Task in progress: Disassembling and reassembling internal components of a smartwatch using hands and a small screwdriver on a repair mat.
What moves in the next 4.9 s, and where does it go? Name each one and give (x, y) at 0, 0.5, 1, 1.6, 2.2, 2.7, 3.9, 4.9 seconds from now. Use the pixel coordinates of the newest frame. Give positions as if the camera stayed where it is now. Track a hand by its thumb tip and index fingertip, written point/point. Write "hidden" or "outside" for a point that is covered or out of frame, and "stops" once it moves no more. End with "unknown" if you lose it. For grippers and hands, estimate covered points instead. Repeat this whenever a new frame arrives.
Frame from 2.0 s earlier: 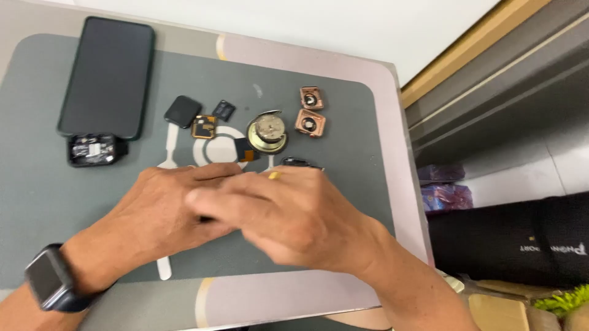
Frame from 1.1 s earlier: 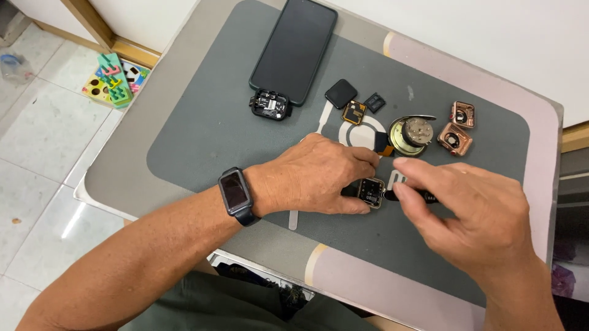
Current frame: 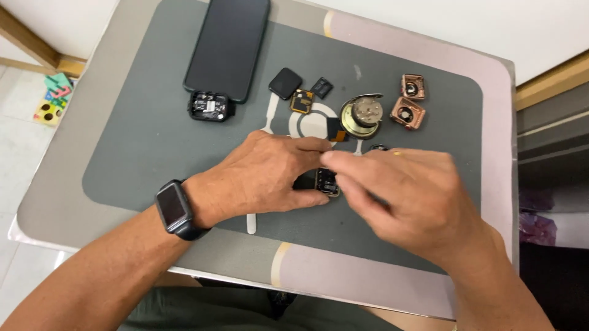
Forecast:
right hand: (342, 169)/(332, 160) (347, 160)/(344, 152) (357, 174)/(334, 157) (348, 160)/(339, 157) (352, 168)/(332, 154) (347, 167)/(331, 157) (341, 174)/(325, 163) (349, 168)/(328, 159)

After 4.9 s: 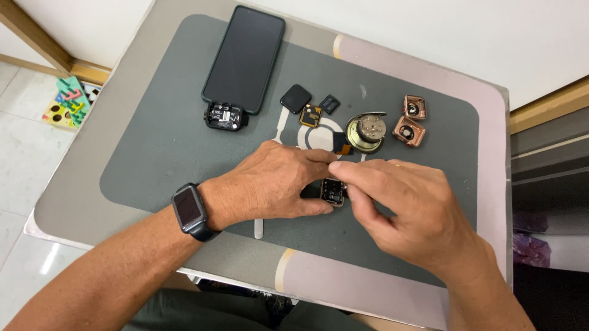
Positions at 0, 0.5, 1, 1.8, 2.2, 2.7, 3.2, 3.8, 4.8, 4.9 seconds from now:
right hand: (356, 178)/(337, 168) (362, 180)/(342, 168) (361, 183)/(337, 172) (356, 173)/(345, 165) (351, 173)/(350, 167) (355, 175)/(346, 165) (353, 174)/(348, 166) (360, 186)/(333, 176) (348, 179)/(344, 170) (353, 175)/(349, 166)

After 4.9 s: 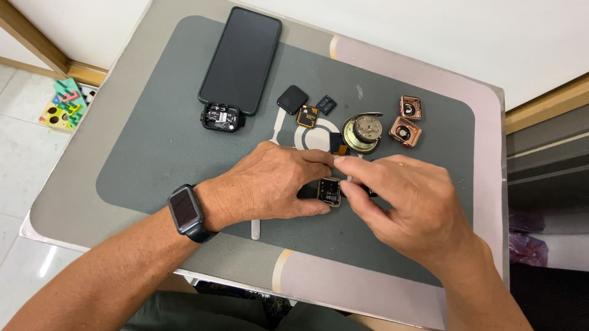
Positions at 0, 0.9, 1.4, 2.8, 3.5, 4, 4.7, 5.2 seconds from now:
right hand: (349, 175)/(344, 166) (346, 180)/(341, 165) (344, 180)/(340, 170) (353, 186)/(325, 182) (350, 174)/(347, 169) (349, 181)/(338, 169) (350, 174)/(340, 169) (351, 171)/(345, 166)

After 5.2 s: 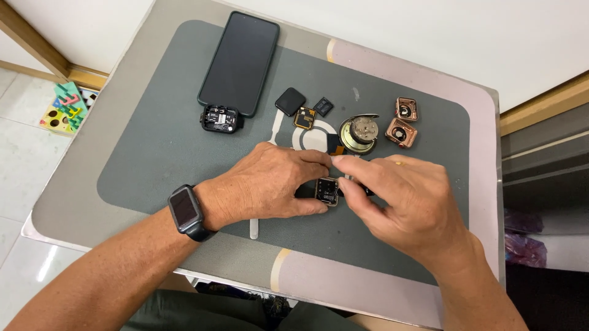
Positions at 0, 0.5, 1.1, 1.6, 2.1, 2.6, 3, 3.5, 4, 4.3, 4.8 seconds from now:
right hand: (347, 170)/(341, 164) (349, 177)/(333, 165) (342, 181)/(328, 173) (345, 176)/(336, 169) (343, 176)/(341, 170) (347, 172)/(344, 167) (343, 176)/(336, 171) (342, 177)/(334, 170) (345, 174)/(339, 169) (356, 188)/(321, 178) (345, 177)/(330, 169)

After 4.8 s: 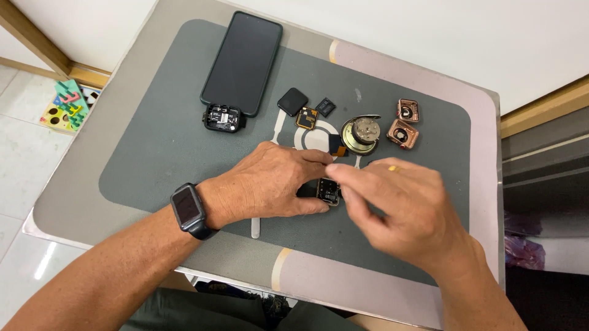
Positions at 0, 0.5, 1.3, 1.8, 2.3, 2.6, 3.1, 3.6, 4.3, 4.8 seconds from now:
right hand: (347, 177)/(333, 169) (357, 184)/(329, 170) (366, 186)/(338, 169) (360, 171)/(346, 168) (366, 188)/(337, 172) (358, 168)/(345, 171) (366, 183)/(337, 173) (367, 178)/(338, 172) (353, 171)/(347, 179) (352, 173)/(345, 183)

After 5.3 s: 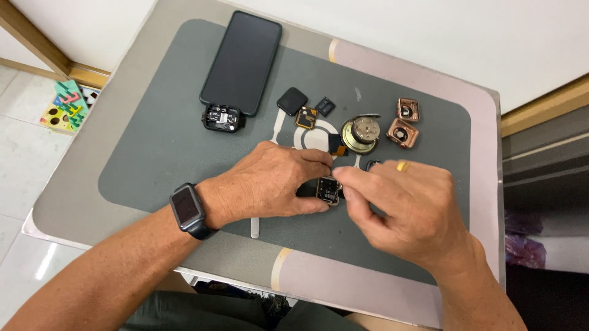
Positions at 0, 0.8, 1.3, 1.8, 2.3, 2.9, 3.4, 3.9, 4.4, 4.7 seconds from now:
right hand: (354, 175)/(342, 177) (354, 173)/(344, 179) (355, 173)/(340, 174) (363, 182)/(333, 172) (350, 172)/(340, 177) (351, 179)/(334, 170) (346, 176)/(332, 168) (345, 177)/(338, 167) (350, 189)/(326, 174) (350, 178)/(336, 171)

